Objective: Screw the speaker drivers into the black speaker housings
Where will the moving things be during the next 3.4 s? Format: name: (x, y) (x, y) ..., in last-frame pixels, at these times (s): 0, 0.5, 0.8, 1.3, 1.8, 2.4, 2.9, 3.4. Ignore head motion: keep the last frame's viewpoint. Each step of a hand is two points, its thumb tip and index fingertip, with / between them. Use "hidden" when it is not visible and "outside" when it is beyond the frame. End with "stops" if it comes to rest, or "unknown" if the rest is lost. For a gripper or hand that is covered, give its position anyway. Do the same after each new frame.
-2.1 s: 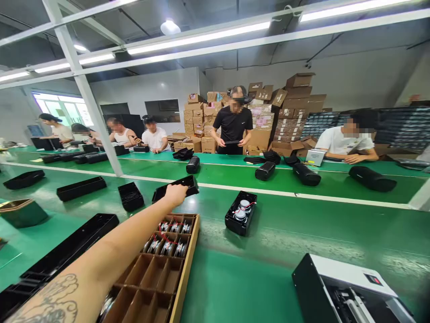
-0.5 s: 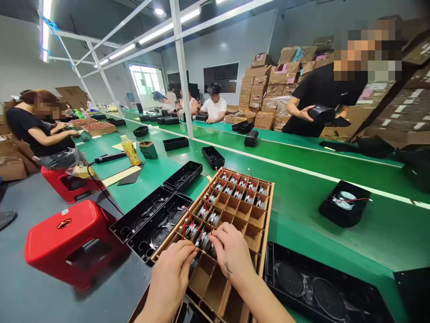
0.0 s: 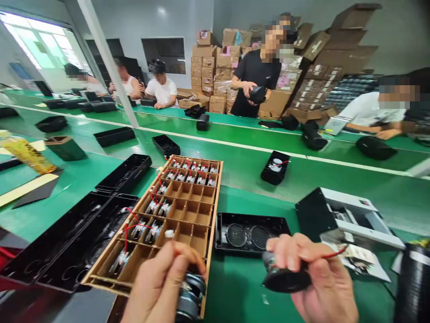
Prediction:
round speaker driver with red wire: (188, 296) (225, 292) (240, 290) (257, 288) (243, 233) (241, 233) (240, 234) (242, 230)
round speaker driver with red wire: (286, 272) (306, 302) (316, 316) outside (336, 301) (269, 231) (263, 230) (263, 232)
left hand: (186, 254)/(196, 274) (284, 307)/(277, 307) (272, 297)/(273, 306) (246, 296)/(263, 283) (240, 240)/(247, 226) (234, 237)/(239, 233) (236, 238)/(240, 234) (242, 230)/(243, 231)
right hand: (315, 261)/(293, 264) (334, 317)/(325, 311) outside outside/(320, 322) (338, 311)/(324, 277) (272, 242)/(266, 225) (267, 235)/(261, 225) (266, 236)/(260, 225)

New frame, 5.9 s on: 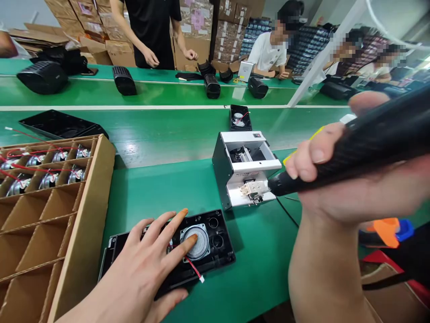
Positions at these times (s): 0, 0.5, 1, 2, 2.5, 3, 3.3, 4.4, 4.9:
black electric screwdriver: hidden hidden hidden (233, 157) (234, 159) (230, 155) (224, 158) hidden hidden
left hand: (176, 273)/(197, 239) (170, 268)/(196, 240) (174, 273)/(197, 240) (173, 271)/(197, 240) (173, 270)/(197, 239) (174, 269)/(197, 239) (174, 270)/(197, 238) (152, 276)/(190, 249) (164, 289)/(189, 250)

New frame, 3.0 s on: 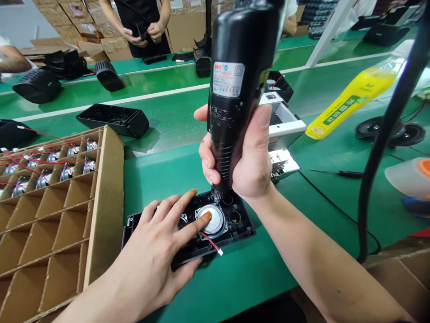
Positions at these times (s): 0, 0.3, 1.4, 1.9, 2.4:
black electric screwdriver: (235, 97) (228, 104) hidden hidden hidden
left hand: (191, 247)/(211, 217) (190, 247)/(211, 216) (171, 253)/(204, 227) (183, 265)/(203, 228) (184, 268)/(202, 227)
right hand: (256, 94)/(195, 122) (251, 104)/(191, 133) unknown

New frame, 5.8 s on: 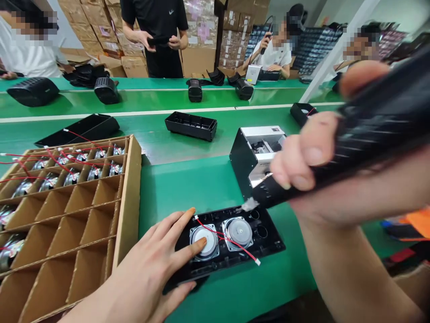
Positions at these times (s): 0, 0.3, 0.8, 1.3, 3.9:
black electric screwdriver: hidden (264, 138) (234, 153) (232, 155) (199, 183)
left hand: (183, 271)/(206, 242) (188, 269)/(206, 241) (189, 269)/(207, 240) (189, 271)/(206, 242) (170, 290)/(198, 253)

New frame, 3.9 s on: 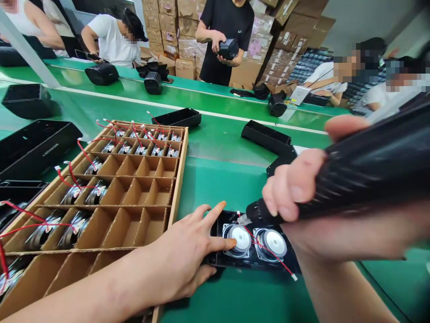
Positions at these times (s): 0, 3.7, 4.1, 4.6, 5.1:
black speaker housing: (250, 244) (250, 244) (245, 238) (263, 236) (263, 241)
round speaker driver with red wire: (271, 244) (271, 244) (272, 239) (280, 241) (275, 243)
black electric screwdriver: (349, 178) hidden outside outside outside
black speaker housing: (177, 118) hidden (218, 173) stops

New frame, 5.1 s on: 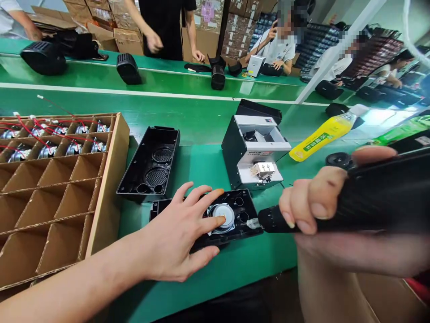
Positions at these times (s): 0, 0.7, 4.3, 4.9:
black electric screwdriver: (394, 158) (318, 198) (261, 260) (266, 257)
left hand: (215, 248)/(225, 226) (209, 250)/(223, 225) (206, 257)/(221, 220) (206, 259)/(221, 221)

